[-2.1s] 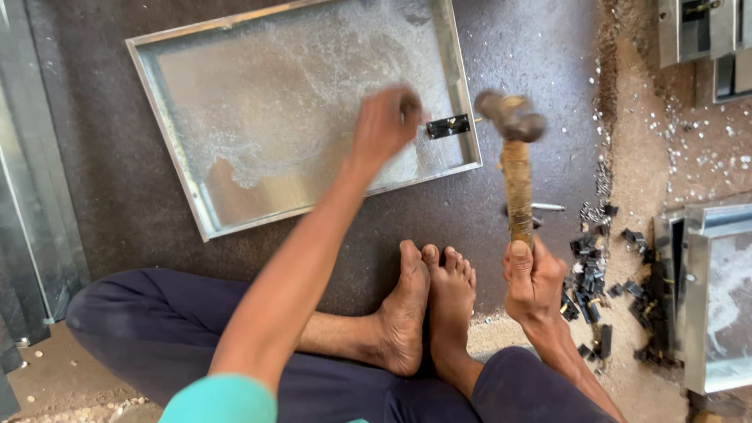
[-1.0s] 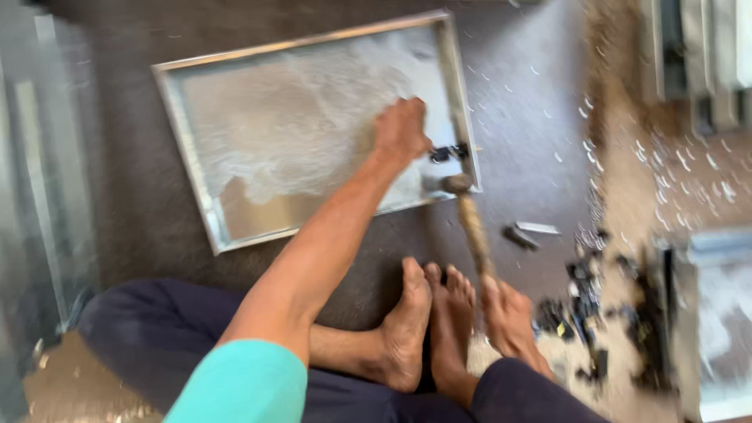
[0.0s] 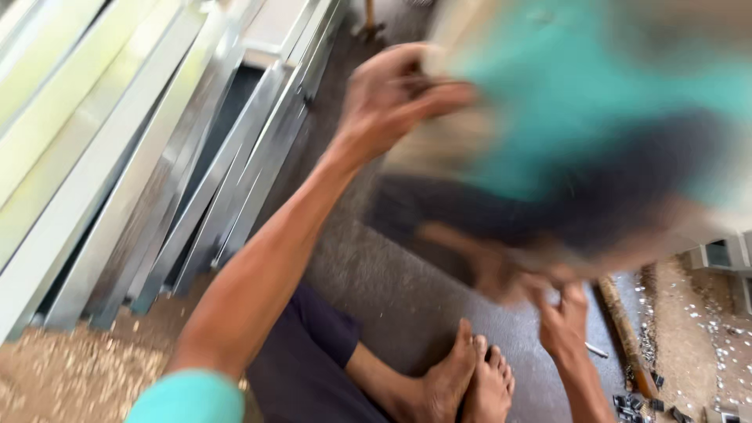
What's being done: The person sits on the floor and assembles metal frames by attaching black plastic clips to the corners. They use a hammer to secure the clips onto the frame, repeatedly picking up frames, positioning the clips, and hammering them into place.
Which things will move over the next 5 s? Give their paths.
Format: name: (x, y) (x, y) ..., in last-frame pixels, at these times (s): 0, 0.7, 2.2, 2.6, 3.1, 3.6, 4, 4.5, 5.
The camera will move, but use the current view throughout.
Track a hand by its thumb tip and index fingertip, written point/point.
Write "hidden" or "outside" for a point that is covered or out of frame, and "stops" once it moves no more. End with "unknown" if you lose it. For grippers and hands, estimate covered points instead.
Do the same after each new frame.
shallow metal tray frame: (564, 153) (428, 222) (404, 240) (392, 230) (412, 240) stops
wooden-handled ball-peen hammer: (623, 329) (623, 329) (566, 308) (561, 392) stops
black latch clip with brass pin: hidden hidden hidden hidden hidden (614, 254) (614, 254) (593, 256) (576, 270)
left hand: (461, 100)/(453, 68) (436, 290)/(427, 274) (445, 323)/(425, 318) (437, 318)/(422, 310) (553, 393)/(546, 389) (621, 338)/(622, 330) (613, 278)/(622, 247) (586, 256)/(607, 241) (571, 265)/(582, 256)
right hand: (523, 268)/(550, 249) (535, 334)/(540, 326) (580, 331)/(587, 326) outside outside outside outside (669, 392)/(679, 384) (665, 374)/(668, 383)

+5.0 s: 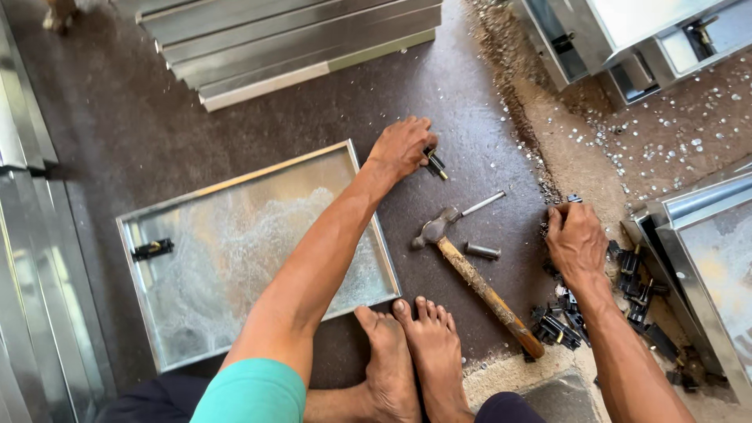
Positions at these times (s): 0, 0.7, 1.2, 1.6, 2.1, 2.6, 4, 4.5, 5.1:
shallow metal tray frame: (259, 253) (259, 253) (259, 253) (263, 262) (234, 257) stops
wooden-handled ball-peen hammer: (479, 284) (479, 284) (479, 284) (479, 284) (479, 284) (479, 284) (405, 201) (399, 188) (570, 251)
thin steel punch: (483, 203) (483, 203) (483, 203) (483, 203) (483, 203) (483, 203) (483, 203) (483, 203) (456, 187)
black latch clip with brass pin: (435, 162) (439, 161) (286, 283) (313, 273) (316, 194) (312, 179) (324, 176) (322, 177) (311, 185)
left hand: (425, 163)/(429, 148) (426, 153)/(432, 152) (279, 297)/(276, 289) (296, 281)/(298, 275) (310, 199)/(313, 191) (314, 192)/(306, 180) (330, 183)/(323, 184) (327, 184)/(320, 184) (455, 196)/(455, 190)
right hand: (552, 210)/(559, 214) (569, 199)/(579, 204) (454, 208)/(454, 199) (376, 242)/(382, 232) (362, 215)/(357, 211) (334, 186)/(343, 174) (407, 237)/(417, 256) (408, 227)/(420, 255) (553, 311)/(534, 331)

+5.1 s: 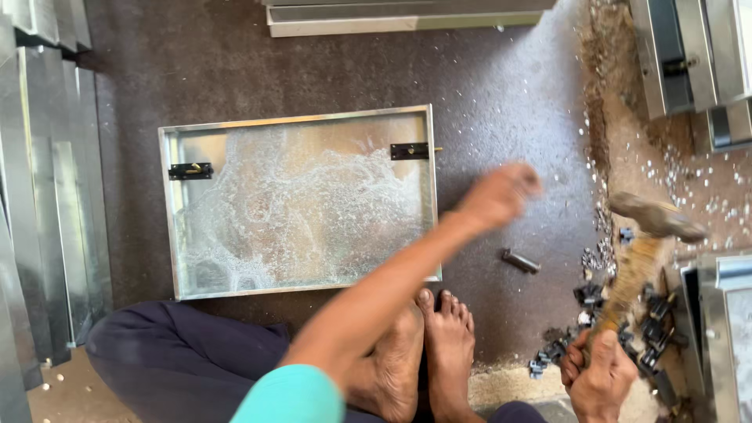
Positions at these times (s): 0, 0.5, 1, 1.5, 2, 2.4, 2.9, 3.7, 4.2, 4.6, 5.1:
shallow metal tray frame: (301, 202) (301, 202) (301, 202) (301, 202) (301, 202) (301, 202) (301, 202) (289, 214) (311, 202) (313, 206) (302, 202)
wooden-handled ball-peen hammer: (631, 276) (494, 256) (599, 132) (535, 181) (569, 226) (523, 213) (559, 118) (535, 286) (542, 308) stops
thin steel punch: (531, 182) (408, 127) (408, 131) (431, 123) (479, 94) stops
short thick steel punch: (519, 261) (519, 261) (519, 261) (519, 261) (529, 240) (415, 122) (423, 128) (495, 289) stops
black latch clip with brass pin: (410, 152) (410, 152) (410, 152) (410, 152) (410, 152) (410, 152) (410, 152) (407, 159) (413, 144) (413, 117) (413, 117)
left hand: (531, 192)/(531, 186) (402, 133)/(407, 109) (403, 145)/(410, 120) (423, 147)/(431, 135) (528, 255)/(540, 240) (409, 127)/(413, 104) (411, 133)/(421, 113) (424, 186)/(421, 156) (409, 154)/(399, 142) (399, 159)/(398, 139) (351, 286)/(327, 285)
right hand: (611, 334)/(579, 345) (507, 306)/(500, 332) (521, 245)/(508, 258) (540, 247)/(528, 272) (578, 273)/(565, 301) (529, 267)/(517, 294) (508, 237)/(494, 234) (547, 333)/(564, 352) (615, 200)/(619, 198) (610, 202)/(615, 211) (612, 213)/(612, 217)

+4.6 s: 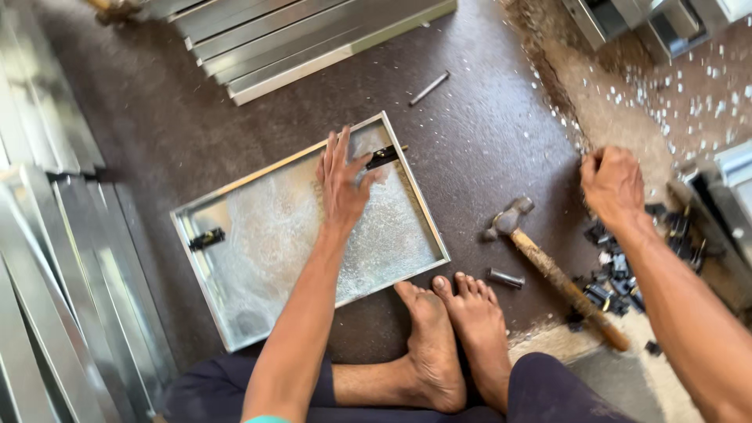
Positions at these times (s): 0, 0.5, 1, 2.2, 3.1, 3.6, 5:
shallow metal tray frame: (311, 231) (300, 229) (220, 194) (303, 217) (320, 202) (318, 201) (304, 188)
wooden-handled ball-peen hammer: (555, 276) (555, 276) (555, 276) (506, 190) (442, 158) (426, 130) (500, 160)
left hand: (377, 170)/(371, 153) (360, 293)/(340, 299) (249, 156)/(237, 166) (319, 143)/(313, 139) (371, 120)/(340, 106) (366, 115)/(323, 70) (332, 115)/(309, 109)
right hand: (585, 155)/(594, 163) (587, 164)/(591, 168) (360, 144)/(355, 133) (527, 241)/(529, 223) (461, 195)/(474, 220) (456, 175)/(459, 189) (523, 186)/(541, 178)

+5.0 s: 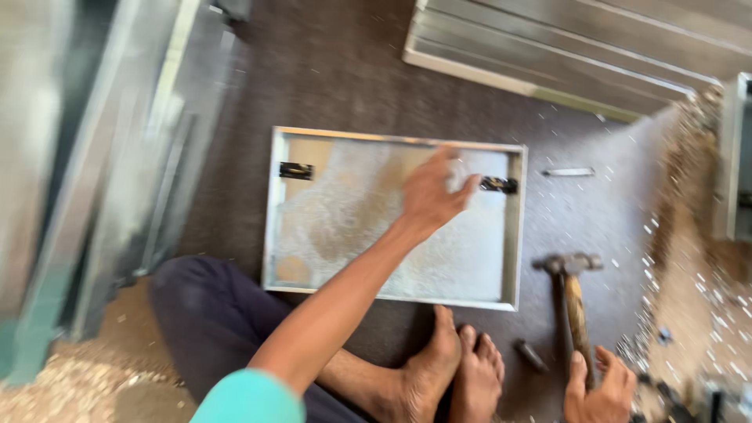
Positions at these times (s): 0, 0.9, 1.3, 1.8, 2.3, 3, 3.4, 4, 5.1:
shallow metal tray frame: (395, 217) outside outside outside outside outside outside hidden hidden
shallow metal tray frame: outside outside outside outside outside (648, 377) (395, 258) (370, 243) (384, 220)
wooden-handled ball-peen hammer: (576, 317) (570, 340) (568, 351) stops
black latch clip with brass pin: hidden hidden hidden hidden hidden hidden outside (470, 346) (406, 264)
left hand: (473, 181)/(452, 158) (473, 277)/(498, 286) (556, 368)/(553, 346) (435, 293)/(431, 282) (497, 346)/(497, 328) (507, 346)/(513, 310) (394, 326)/(390, 306) (409, 328)/(408, 310) (398, 269)/(400, 251)
right hand: (581, 353)/(596, 355) outside/(592, 402) (584, 344)/(607, 323) outside outside (645, 381)/(651, 381) outside (495, 357)/(501, 335) (617, 279)/(616, 280)

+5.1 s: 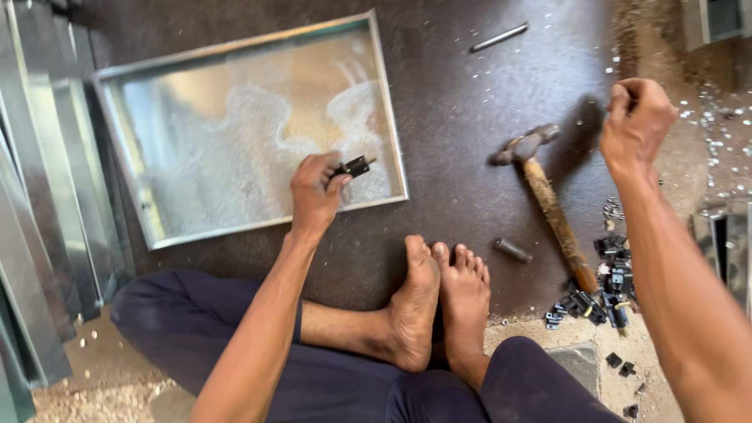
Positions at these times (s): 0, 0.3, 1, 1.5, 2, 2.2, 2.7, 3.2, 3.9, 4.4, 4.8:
wooden-handled ball-peen hammer: (552, 211) (552, 211) (552, 211) (552, 211) (552, 211) (525, 173) (504, 172) (455, 152) (573, 214) (554, 230) (520, 204)
thin steel punch: (498, 38) (498, 38) (498, 38) (498, 38) (498, 38) (498, 38) (498, 38) (498, 38) (498, 38) (416, 15) (389, 107)
black latch clip with brass pin: (354, 167) (370, 147) (387, 143) (386, 135) (412, 125) (407, 131) (405, 137) (405, 137) (409, 138) stops
left hand: (347, 175)/(341, 155) (359, 152)/(365, 139) (376, 146)/(384, 137) (378, 146)/(376, 135) (404, 135)/(400, 125) (403, 132)/(391, 134) (402, 150)/(391, 140) (398, 143)/(391, 144) (436, 95)/(431, 77) (427, 70)/(429, 53) (410, 127)/(417, 106)
right hand: (607, 92)/(606, 95) (460, 146)/(459, 141) (417, 173)/(413, 165) (407, 140)/(416, 135) (424, 136)/(435, 137) (510, 189)/(529, 171) (519, 224)/(526, 228) (481, 200)/(494, 221) (576, 269)/(569, 292) (561, 280)/(552, 304) (544, 262)/(537, 291)

